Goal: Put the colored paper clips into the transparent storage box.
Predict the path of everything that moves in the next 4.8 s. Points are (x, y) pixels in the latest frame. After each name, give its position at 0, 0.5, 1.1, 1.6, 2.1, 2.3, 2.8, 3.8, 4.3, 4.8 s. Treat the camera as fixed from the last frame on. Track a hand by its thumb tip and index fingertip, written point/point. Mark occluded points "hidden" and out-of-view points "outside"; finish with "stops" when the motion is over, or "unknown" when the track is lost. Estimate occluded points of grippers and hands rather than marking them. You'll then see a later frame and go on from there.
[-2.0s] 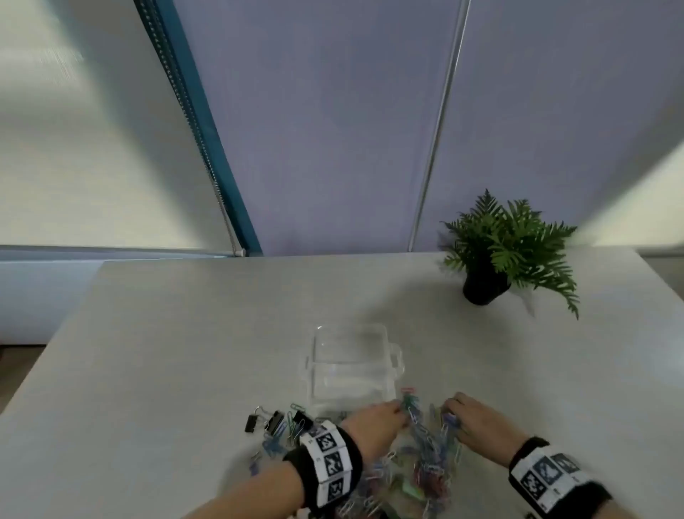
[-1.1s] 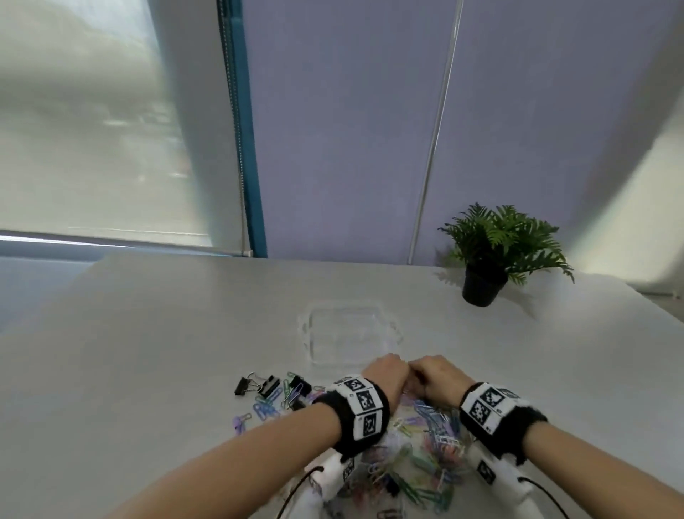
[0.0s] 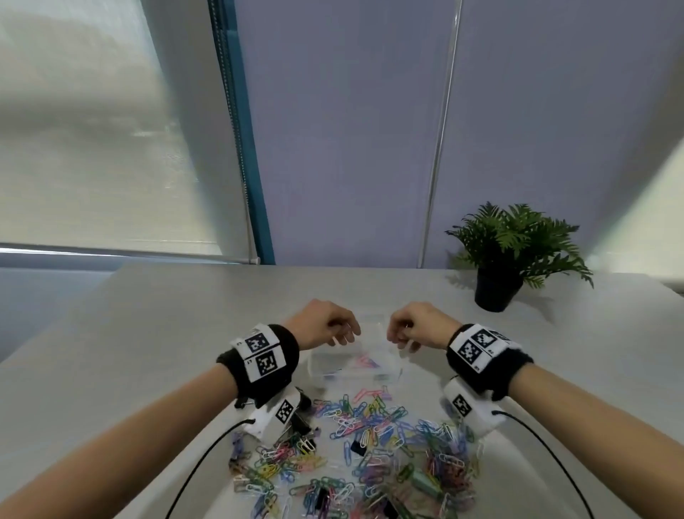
small bunch of colored paper clips: hidden hidden hidden (366, 387) (338, 363) (338, 363) (338, 363) hidden hidden hidden
dark paper clip: hidden hidden hidden (395, 388) (382, 349) hidden hidden hidden hidden hidden
left hand: (336, 325)/(355, 331) (370, 394)/(367, 384) (370, 414)/(374, 409) (361, 377)/(365, 380) (343, 330)/(356, 330) (359, 400)/(369, 394) (354, 414)/(361, 411) (348, 333)/(358, 329) (447, 420)/(451, 387) (440, 418)/(447, 415)
right hand: (406, 332)/(391, 340) (393, 398)/(373, 390) (400, 421)/(397, 422) (402, 394)/(402, 391) (381, 350)/(373, 350) (396, 419)/(387, 402) (395, 414)/(384, 423) (393, 339)/(381, 341) (482, 428)/(464, 387) (488, 414)/(479, 424)

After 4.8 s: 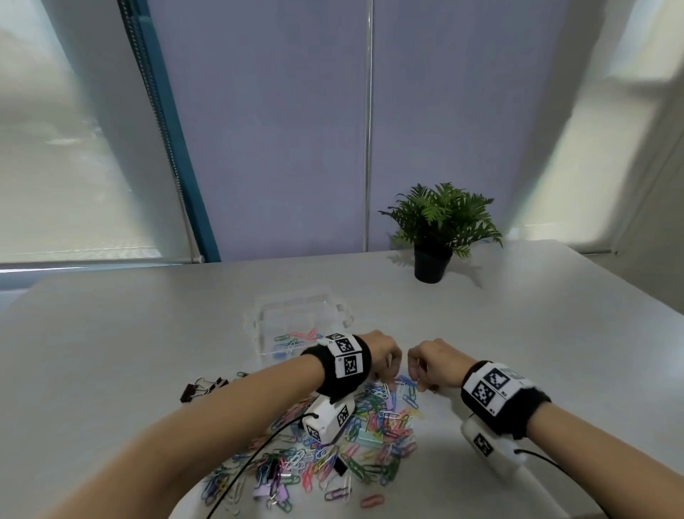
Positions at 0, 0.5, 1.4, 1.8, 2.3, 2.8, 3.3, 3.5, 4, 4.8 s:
blue paper clip: hidden hidden hidden (365, 384) (316, 319) hidden hidden hidden hidden hidden
bunch of blue and green paper clips: hidden hidden hidden hidden (397, 375) (402, 365) (345, 303) (323, 298) hidden hidden
left hand: (386, 380)/(391, 376) (327, 317)/(333, 317) (358, 416)/(379, 381) (366, 389)/(369, 379) (309, 325)/(315, 318) (288, 311)/(296, 309) (362, 402)/(367, 378) (356, 398)/(361, 390) (344, 373)/(348, 372) (302, 318)/(318, 315)
right hand: (426, 369)/(417, 378) (410, 372)/(402, 365) (386, 360)/(373, 340) (410, 408)/(392, 367) (403, 375)/(391, 371) (398, 364)/(390, 351) (340, 305)/(331, 294) (319, 301)/(310, 292) (348, 311)/(334, 310) (398, 388)/(389, 379)

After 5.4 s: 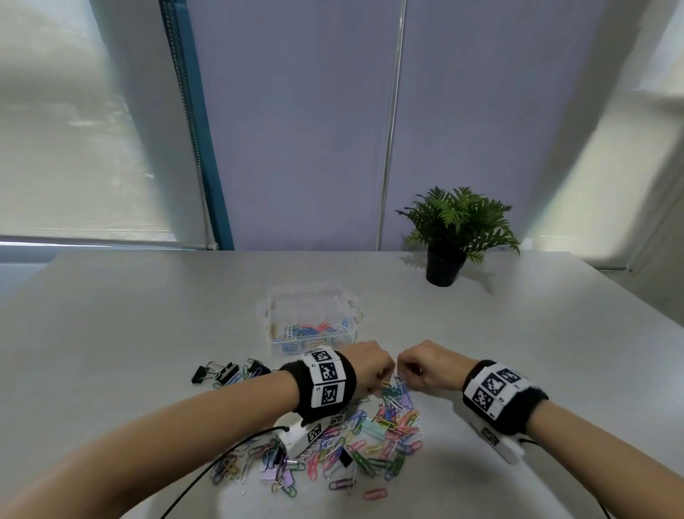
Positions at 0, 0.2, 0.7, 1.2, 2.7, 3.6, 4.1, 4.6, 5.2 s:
white paper clip: hidden (403, 380) (392, 340) (338, 312) hidden hidden hidden hidden hidden
green paper clip: hidden (381, 377) (319, 306) hidden hidden hidden hidden hidden hidden
left hand: (373, 384)/(379, 379) (374, 374)/(373, 370) (309, 310)/(312, 307) (315, 330)/(321, 329) (365, 379)/(372, 371) (287, 309)/(299, 308) (356, 402)/(371, 367) (355, 393)/(356, 383) (328, 311)/(329, 310)
right hand: (407, 376)/(410, 379) (409, 379)/(405, 380) (397, 347)/(394, 342) (344, 314)/(339, 312) (399, 381)/(393, 380) (336, 305)/(333, 303) (378, 385)/(381, 365) (386, 372)/(383, 377) (383, 354)/(386, 348)

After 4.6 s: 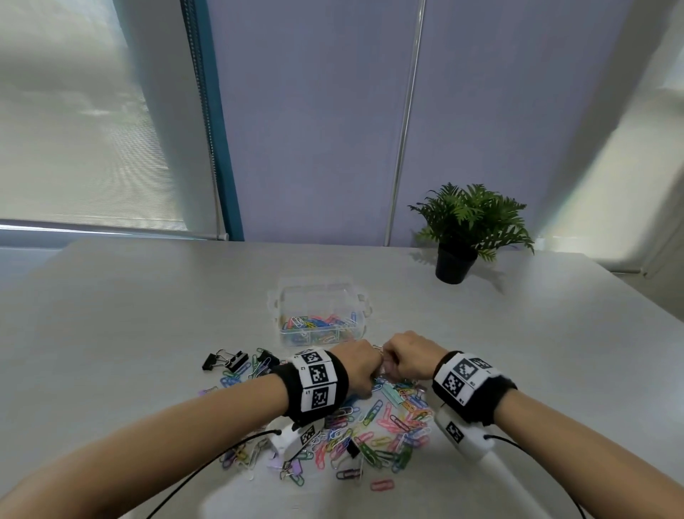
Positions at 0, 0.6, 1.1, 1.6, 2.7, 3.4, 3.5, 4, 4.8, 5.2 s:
small bunch of purple and white paper clips: hidden (390, 344) (341, 295) hidden hidden hidden hidden hidden hidden hidden
yellow paper clip: hidden hidden hidden hidden hidden (383, 380) (383, 371) (320, 289) hidden hidden
left hand: (363, 385)/(364, 376) (338, 304)/(340, 302) (310, 303)/(313, 298) (369, 380)/(381, 374) (360, 387)/(351, 365) (370, 367)/(376, 373) (371, 357)/(376, 361) (314, 288)/(316, 291) (392, 416)/(391, 375) (393, 384)/(392, 382)
right hand: (394, 367)/(392, 371) (393, 348)/(395, 342) (345, 297)/(345, 291) (405, 372)/(396, 351) (404, 399)/(401, 383) (408, 370)/(394, 369) (405, 362)/(396, 360) (351, 304)/(344, 302) (431, 400)/(419, 384) (416, 393)/(420, 392)

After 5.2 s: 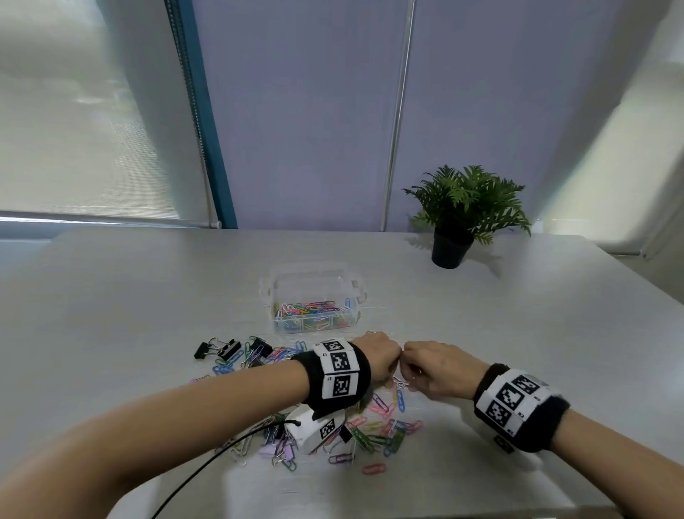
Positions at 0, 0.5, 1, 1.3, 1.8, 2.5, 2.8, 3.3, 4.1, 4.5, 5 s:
light pink paper clip: hidden (399, 383) (363, 305) hidden hidden hidden hidden hidden hidden hidden hidden
left hand: (387, 369)/(386, 367) (376, 363)/(379, 360) (306, 295)/(313, 289) (299, 290)/(309, 284) (373, 384)/(378, 349) (371, 372)/(376, 363) (370, 362)/(375, 359) (371, 367)/(380, 358) (295, 279)/(305, 279) (333, 311)/(341, 310) (381, 405)/(380, 364)
right hand: (410, 378)/(413, 377) (411, 382)/(404, 377) (364, 298)/(365, 292) (338, 289)/(335, 288) (394, 342)/(405, 337) (396, 394)/(388, 374) (394, 383)/(388, 371) (394, 383)/(387, 373) (338, 284)/(337, 277) (375, 321)/(365, 319) (395, 410)/(389, 369)

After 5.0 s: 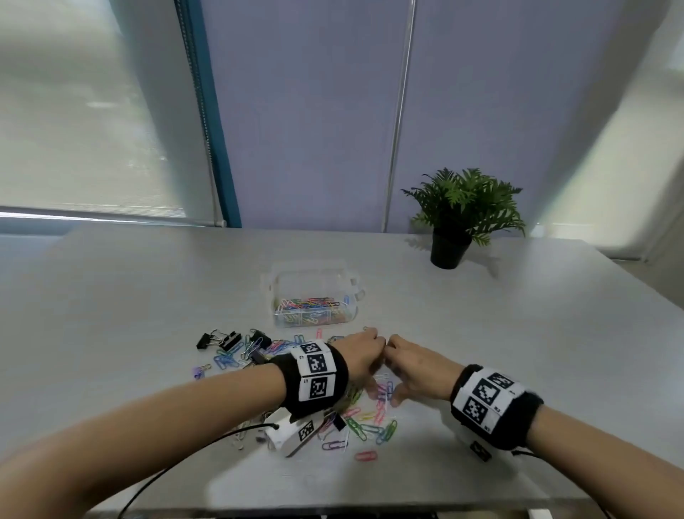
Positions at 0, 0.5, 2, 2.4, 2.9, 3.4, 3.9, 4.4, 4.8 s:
yellow-green paper clips: hidden hidden hidden hidden hidden hidden (357, 340) (296, 281) hidden
left hand: (374, 397)/(375, 358) (365, 375)/(368, 375) (368, 347)/(377, 338) (365, 344)/(367, 344) (360, 375)/(361, 364) (362, 376)/(365, 366) (354, 345)/(359, 341) (293, 288)/(298, 283) (304, 295)/(319, 292)
right hand: (387, 401)/(383, 362) (391, 379)/(394, 377) (409, 363)/(400, 361) (389, 374)/(381, 373) (375, 412)/(371, 385) (383, 382)/(371, 388) (393, 375)/(382, 382) (351, 301)/(349, 295) (334, 301)/(330, 296)

